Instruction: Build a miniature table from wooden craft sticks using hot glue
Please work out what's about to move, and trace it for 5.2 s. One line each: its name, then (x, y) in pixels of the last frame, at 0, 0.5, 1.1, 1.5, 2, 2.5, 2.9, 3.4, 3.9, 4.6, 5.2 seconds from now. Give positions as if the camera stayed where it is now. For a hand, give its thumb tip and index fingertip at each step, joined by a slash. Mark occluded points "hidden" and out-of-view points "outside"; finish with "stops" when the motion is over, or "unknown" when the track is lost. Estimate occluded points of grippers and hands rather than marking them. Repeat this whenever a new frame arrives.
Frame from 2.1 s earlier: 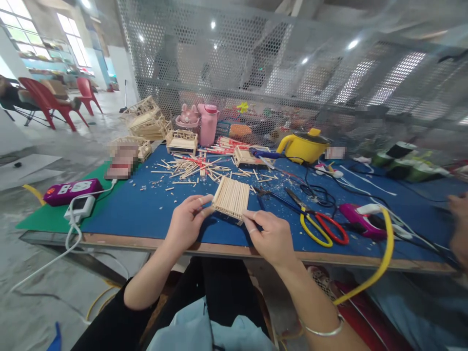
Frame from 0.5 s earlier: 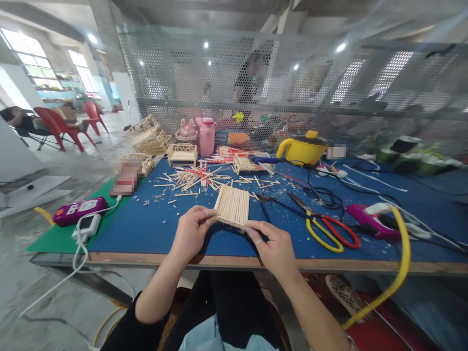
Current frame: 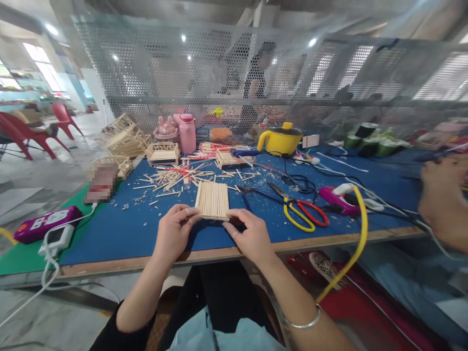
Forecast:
short wooden stick: (213, 217) (213, 216) (212, 216) (214, 215) (214, 216) (239, 206) (227, 229) (220, 217) (260, 220) (260, 230) (238, 216)
blue-handled cutting pliers: (250, 194) (250, 194) (250, 194) (250, 194) (250, 194) (250, 194) (250, 194) (250, 193) (268, 189) (256, 199) (258, 215)
left hand: (198, 214)/(201, 212) (199, 215)/(202, 212) (198, 214)/(202, 212) (198, 215)/(201, 213) (198, 214)/(201, 213) (196, 212)/(196, 203) (229, 231)/(225, 248) (225, 213)/(226, 226) (264, 215)/(267, 230) (284, 247)/(270, 245) (241, 214)/(242, 234)
right hand: (228, 223)/(224, 215) (231, 217)/(225, 214) (231, 216)/(223, 214) (236, 222)/(230, 204) (233, 216)/(228, 216) (250, 210)/(247, 210) (237, 234)/(228, 229) (251, 206)/(260, 201) (293, 186)/(271, 197) (258, 214)/(242, 214) (278, 243)/(256, 205)

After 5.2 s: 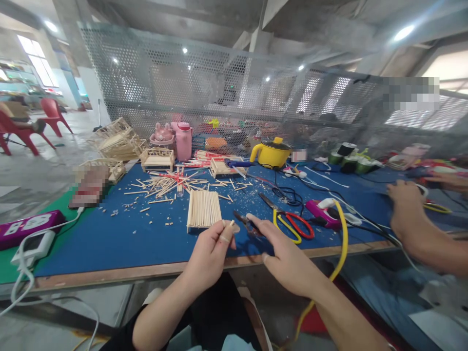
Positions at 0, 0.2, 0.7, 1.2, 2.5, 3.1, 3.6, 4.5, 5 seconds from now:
short wooden stick: (229, 227) (227, 228) (228, 230) hidden (217, 230) (219, 231) (215, 231) hidden hidden
blue-handled cutting pliers: (249, 226) (245, 230) (244, 231) (245, 234) (240, 210) stops
scissors with red and yellow handles: (282, 215) (282, 215) (282, 215) (282, 215) (293, 218) (302, 202) (245, 242) (242, 239) (249, 243)
left hand: (232, 225)/(233, 245) (232, 226)/(232, 248) (232, 227)/(230, 251) (238, 230)/(234, 246) (223, 227)/(229, 234) (225, 230)/(230, 239) (222, 228)/(221, 244) (226, 236)/(234, 243) (223, 234)/(227, 245)
right hand: (266, 255)/(247, 216) (267, 258)/(242, 219) (267, 257)/(243, 221) (264, 254)/(244, 223) (257, 203)/(262, 202) (309, 215)/(304, 196) (241, 254)/(242, 240) (241, 248)/(244, 236) (258, 248)/(254, 246)

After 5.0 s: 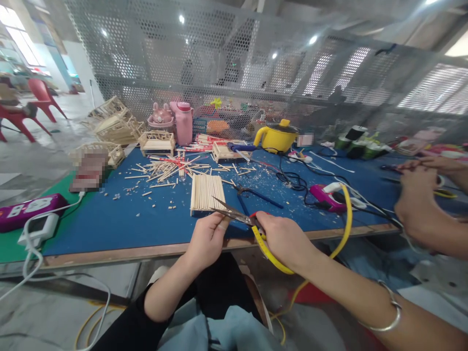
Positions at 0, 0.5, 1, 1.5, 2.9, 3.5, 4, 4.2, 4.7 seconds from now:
short wooden stick: hidden (229, 219) (221, 209) hidden hidden hidden hidden (203, 208) hidden
scissors with red and yellow handles: (254, 224) (264, 232) (255, 210) (240, 215) (241, 213) (237, 217) (248, 200) (240, 205) (228, 213)
left hand: (228, 216)/(231, 227) (234, 219)/(234, 232) (225, 205)/(226, 215) (223, 210)/(227, 220) (227, 209)/(234, 213) (224, 216)/(233, 216) (212, 201)/(216, 198) (208, 202)/(215, 213) (209, 210)/(213, 225)
right hand: (262, 230)/(258, 228) (269, 243)/(273, 251) (248, 220)/(253, 209) (226, 228)/(235, 217) (226, 223)/(240, 216) (221, 226)/(237, 225) (238, 208)/(244, 218) (233, 216)/(238, 211) (222, 230)/(227, 214)

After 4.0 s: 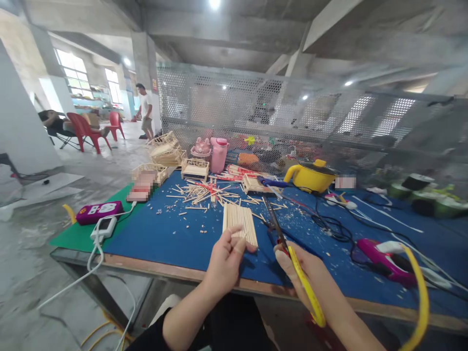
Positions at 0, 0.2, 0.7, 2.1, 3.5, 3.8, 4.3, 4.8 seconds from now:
short wooden stick: hidden (236, 242) hidden (246, 250) hidden (246, 245) (262, 265) (244, 241)
scissors with red and yellow handles: (285, 244) (275, 247) (262, 253) (268, 259) (271, 257) (311, 243) (303, 230) (302, 231)
left hand: (247, 237)/(249, 234) (243, 237)/(248, 249) (243, 245)/(245, 262) (251, 248)/(247, 267) (246, 246)/(250, 258) (246, 247)/(254, 244) (256, 264)/(256, 247) (227, 237)/(226, 221)
right hand: (273, 250)/(277, 262) (265, 257)/(270, 252) (253, 269)/(259, 252) (274, 269)/(276, 277) (268, 265)/(270, 255) (298, 246)/(314, 261) (303, 234)/(306, 238) (260, 247)/(254, 246)

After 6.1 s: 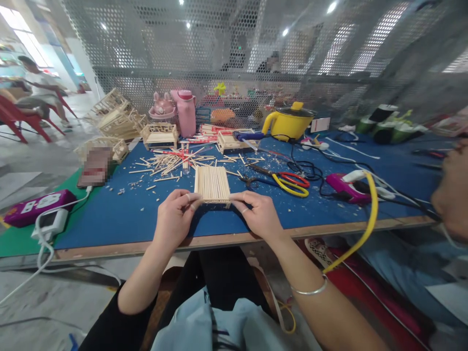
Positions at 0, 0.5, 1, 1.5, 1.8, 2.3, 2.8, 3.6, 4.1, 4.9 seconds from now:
right hand: (234, 200)/(226, 200) (231, 206)/(225, 199) (228, 208)/(225, 183) (227, 206)/(223, 197) (228, 204)/(223, 197) (228, 201)/(221, 197) (228, 199)/(221, 197) (234, 200)/(228, 200) (233, 199)/(231, 201) (251, 139)/(247, 130)

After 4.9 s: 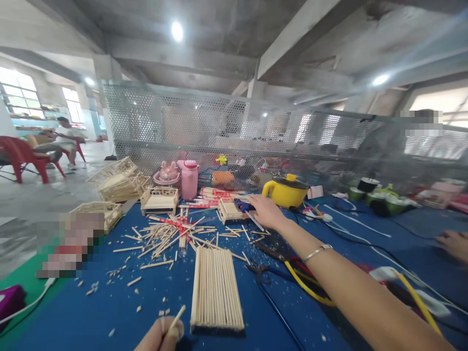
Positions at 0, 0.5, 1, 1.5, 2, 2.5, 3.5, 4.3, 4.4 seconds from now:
blue hot glue gun: (245, 206) (246, 208) (266, 204) (250, 289) (237, 288) (237, 290) (279, 299) (260, 298) (257, 297)
right hand: (251, 212)/(245, 201) (246, 214)/(243, 198) (260, 215)/(268, 225) (240, 315)/(240, 306) (232, 313)/(248, 322) (232, 316)/(245, 318) (277, 321)/(280, 318) unknown

